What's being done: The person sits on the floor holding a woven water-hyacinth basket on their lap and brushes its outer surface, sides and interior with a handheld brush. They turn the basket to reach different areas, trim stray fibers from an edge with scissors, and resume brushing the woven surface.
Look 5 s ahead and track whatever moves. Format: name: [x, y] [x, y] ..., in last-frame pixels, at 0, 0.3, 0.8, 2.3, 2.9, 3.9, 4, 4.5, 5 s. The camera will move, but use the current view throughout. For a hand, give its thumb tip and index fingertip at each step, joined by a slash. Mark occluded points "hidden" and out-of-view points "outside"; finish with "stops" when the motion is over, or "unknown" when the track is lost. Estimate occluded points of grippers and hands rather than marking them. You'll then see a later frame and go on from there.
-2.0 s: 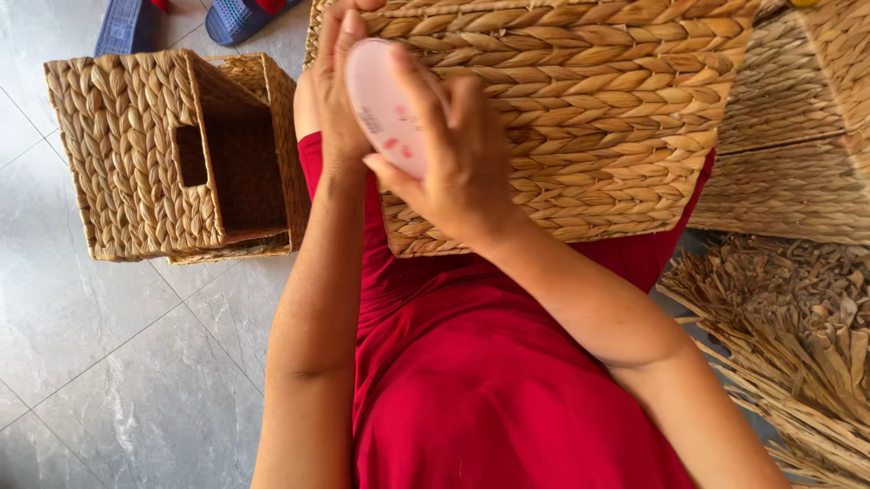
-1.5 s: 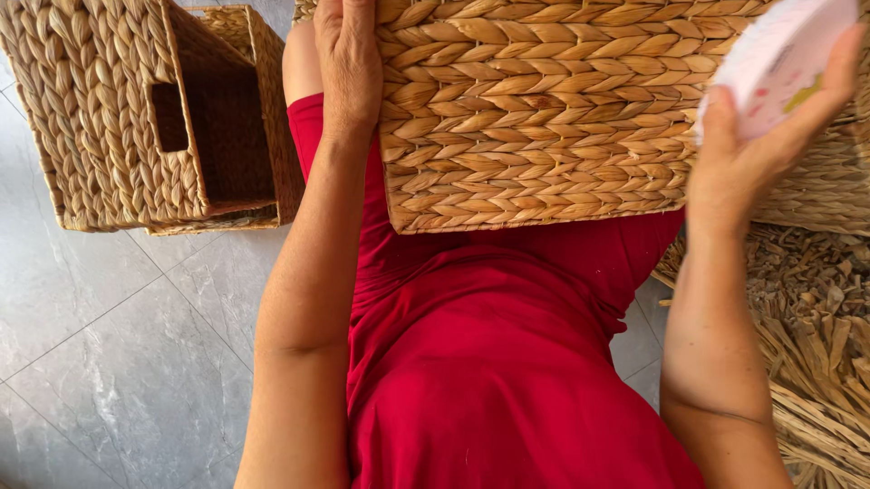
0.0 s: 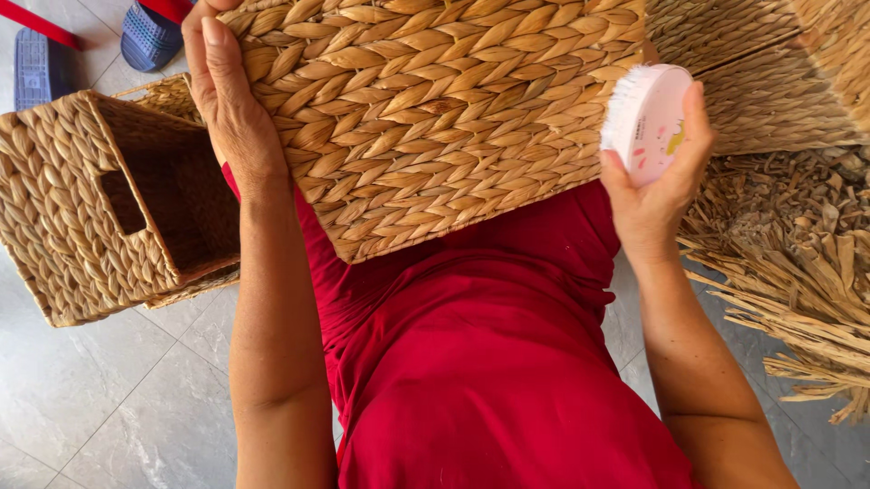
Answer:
woven water-hyacinth basket: [442, 102] [447, 105] [426, 104] [461, 92] [458, 98] [427, 104] [436, 102] [431, 102] [437, 114]
pink oval scrub brush: [648, 122] [406, 203] [637, 13] [564, 56] [529, 154] [571, 52] [448, 109] [676, 1] [466, 185]
left hand: [205, 38]/[240, 16] [206, 43]/[235, 11] [206, 51]/[229, 20] [238, 63]/[246, 18] [226, 61]/[237, 15] [199, 49]/[232, 16] stops
right hand: [599, 148]/[690, 98] [408, 240]/[421, 175] [582, 49]/outside [529, 102]/[602, 38] [515, 187]/[561, 114] [531, 103]/[615, 27] [426, 145]/[458, 60] [634, 30]/outside [458, 218]/[478, 151]

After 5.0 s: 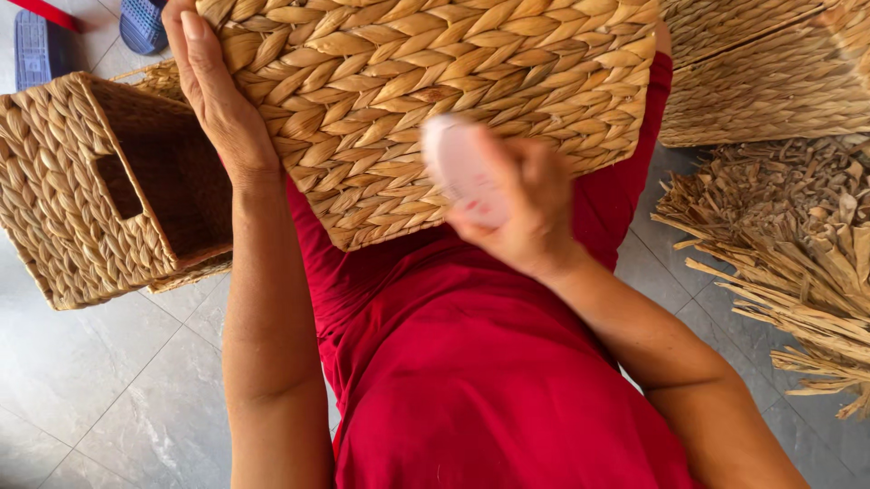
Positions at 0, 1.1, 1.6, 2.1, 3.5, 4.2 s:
woven water-hyacinth basket: [435, 95] hidden [453, 71] [461, 76] [470, 72] [436, 136]
pink oval scrub brush: [465, 170] [537, 136] [476, 85] [301, 150] outside outside
right hand: [457, 205]/[477, 135] [513, 175]/[574, 104] [469, 121]/[496, 40] [324, 189]/[307, 100] outside [720, 6]/outside

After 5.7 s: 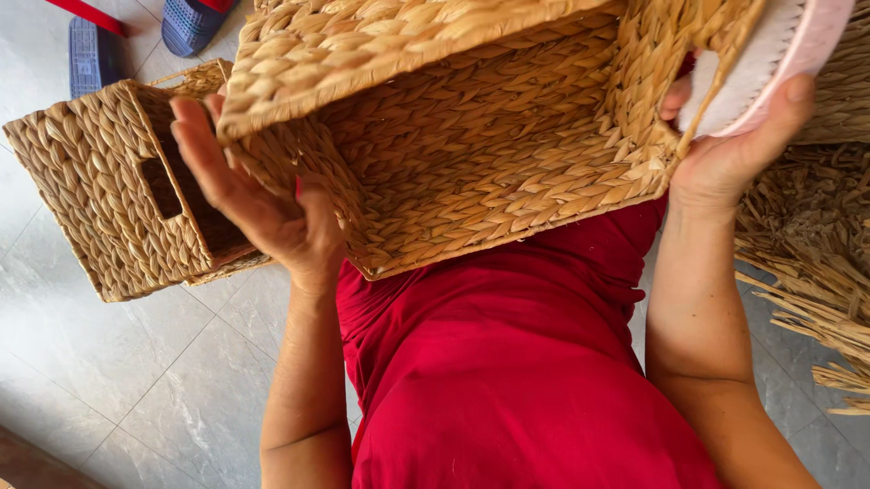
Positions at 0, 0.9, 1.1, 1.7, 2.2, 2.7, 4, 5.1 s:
woven water-hyacinth basket: [483, 115] [478, 109] [470, 115] [488, 96] [489, 85] [488, 71] [476, 93] [468, 80]
pink oval scrub brush: [775, 65] [391, 176] [442, 171] [416, 198] [536, 126] [516, 130] [451, 177] [451, 79]
left hand: [311, 192]/[205, 136] [338, 218]/[273, 159] [336, 226]/[271, 172] [337, 217]/[275, 157] [340, 203]/[275, 139] [350, 197]/[324, 165] [350, 211]/[349, 188] [335, 179]/[270, 114]
right hand: [798, 105]/[737, 45] [398, 230]/[394, 160] [430, 202]/[425, 177] [415, 222]/[394, 189] [518, 156]/[531, 113] [506, 158]/[507, 109] [439, 203]/[425, 161] [450, 116]/[455, 40]

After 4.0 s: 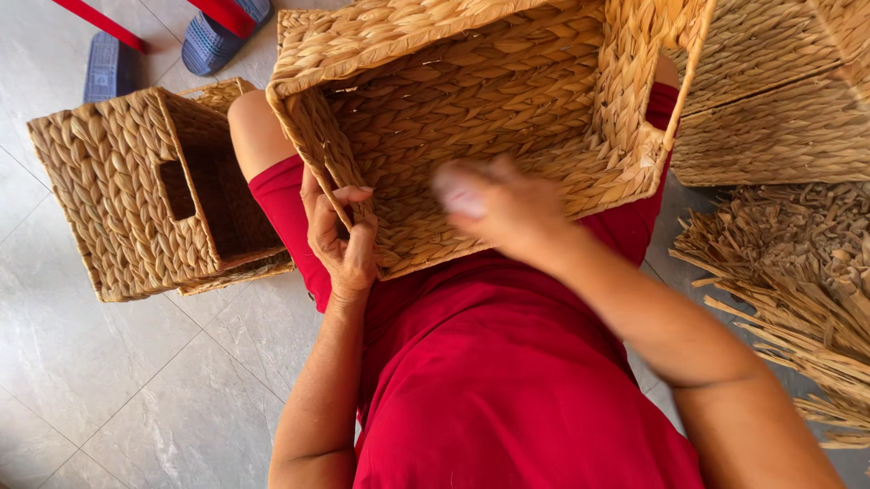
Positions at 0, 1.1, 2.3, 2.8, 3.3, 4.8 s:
woven water-hyacinth basket: [489, 115] [483, 103] [485, 95] [484, 97] [493, 98] [482, 101]
pink oval scrub brush: [462, 192] [466, 103] [560, 25] [358, 91] [536, 55] [467, 116]
left hand: [364, 220]/[366, 197] [353, 188]/[298, 123] [365, 196]/[315, 123] [361, 192]/[307, 120] [367, 191]/[318, 120] [363, 187]/[309, 120]
right hand: [449, 217]/[438, 176] [463, 136]/[473, 68] [535, 68]/outside [373, 142]/[371, 54] [519, 108]/[559, 4] [454, 162]/[456, 89]

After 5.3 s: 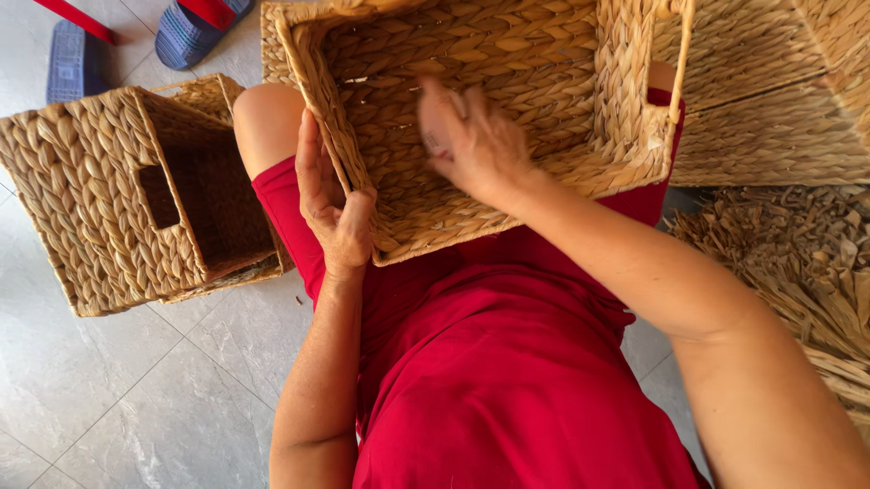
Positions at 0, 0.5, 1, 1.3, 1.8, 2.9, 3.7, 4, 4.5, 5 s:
woven water-hyacinth basket: [489, 109] [487, 109] [497, 100] [500, 92] [498, 92] [494, 95] stops
pink oval scrub brush: [438, 122] [559, 47] [457, 51] [520, 33] [490, 42] [433, 118] [434, 124] [550, 38] [359, 92] [516, 53]
left hand: [363, 195]/[308, 120] [366, 195]/[313, 121] [368, 193]/[314, 118] [373, 190]/[325, 114] [368, 194]/[317, 116] [368, 190]/[317, 116] [364, 188]/[312, 113] [364, 193]/[312, 118] [365, 190]/[311, 116] [369, 191]/[320, 117]
right hand: [436, 164]/[436, 78] [533, 65]/outside [447, 89]/[451, 61] [493, 67]/outside [476, 86]/[509, 9] [424, 154]/[430, 99] [433, 169]/[432, 100] [533, 69]/[563, 8] [380, 131]/[373, 53] [494, 94]/[540, 19]

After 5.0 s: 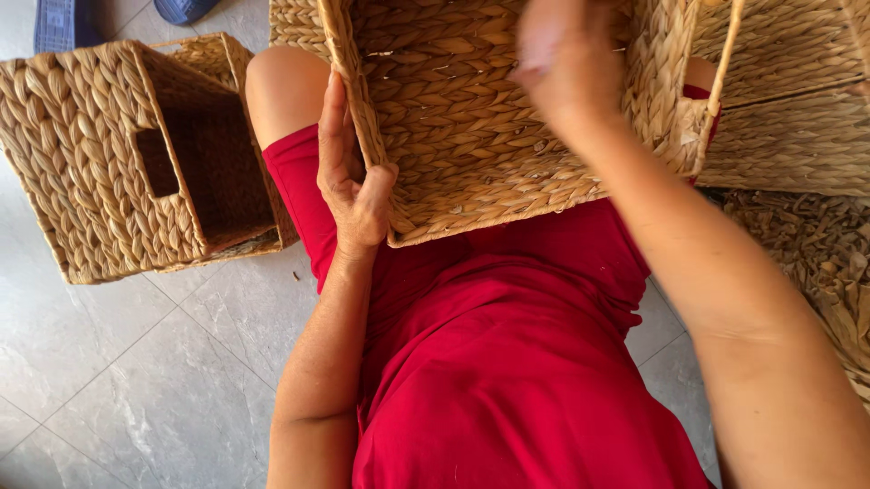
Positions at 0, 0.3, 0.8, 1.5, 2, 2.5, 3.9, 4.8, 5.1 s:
woven water-hyacinth basket: [523, 84] [523, 87] [526, 88] [535, 76] [644, 18] [585, 49] [519, 99] [531, 81] [527, 82]
pink oval scrub brush: [544, 34] [398, 110] [524, 85] [571, 78] [563, 99] [525, 121] [468, 158] [495, 149] [451, 163]
left hand: [381, 172]/[335, 89] [379, 173]/[331, 90] [380, 163]/[332, 82] [383, 187]/[382, 130] [462, 50]/outside outside [410, 164]/[365, 94] [415, 157]/[376, 79] [412, 158]/[370, 76]
right hand: [516, 77]/outside [409, 152]/[410, 73] [500, 131]/[546, 54] [554, 121]/[597, 27] [551, 115]/[590, 27] [515, 129]/[546, 71] [462, 180]/[485, 125] [484, 174]/[521, 154] [457, 181]/[468, 132]

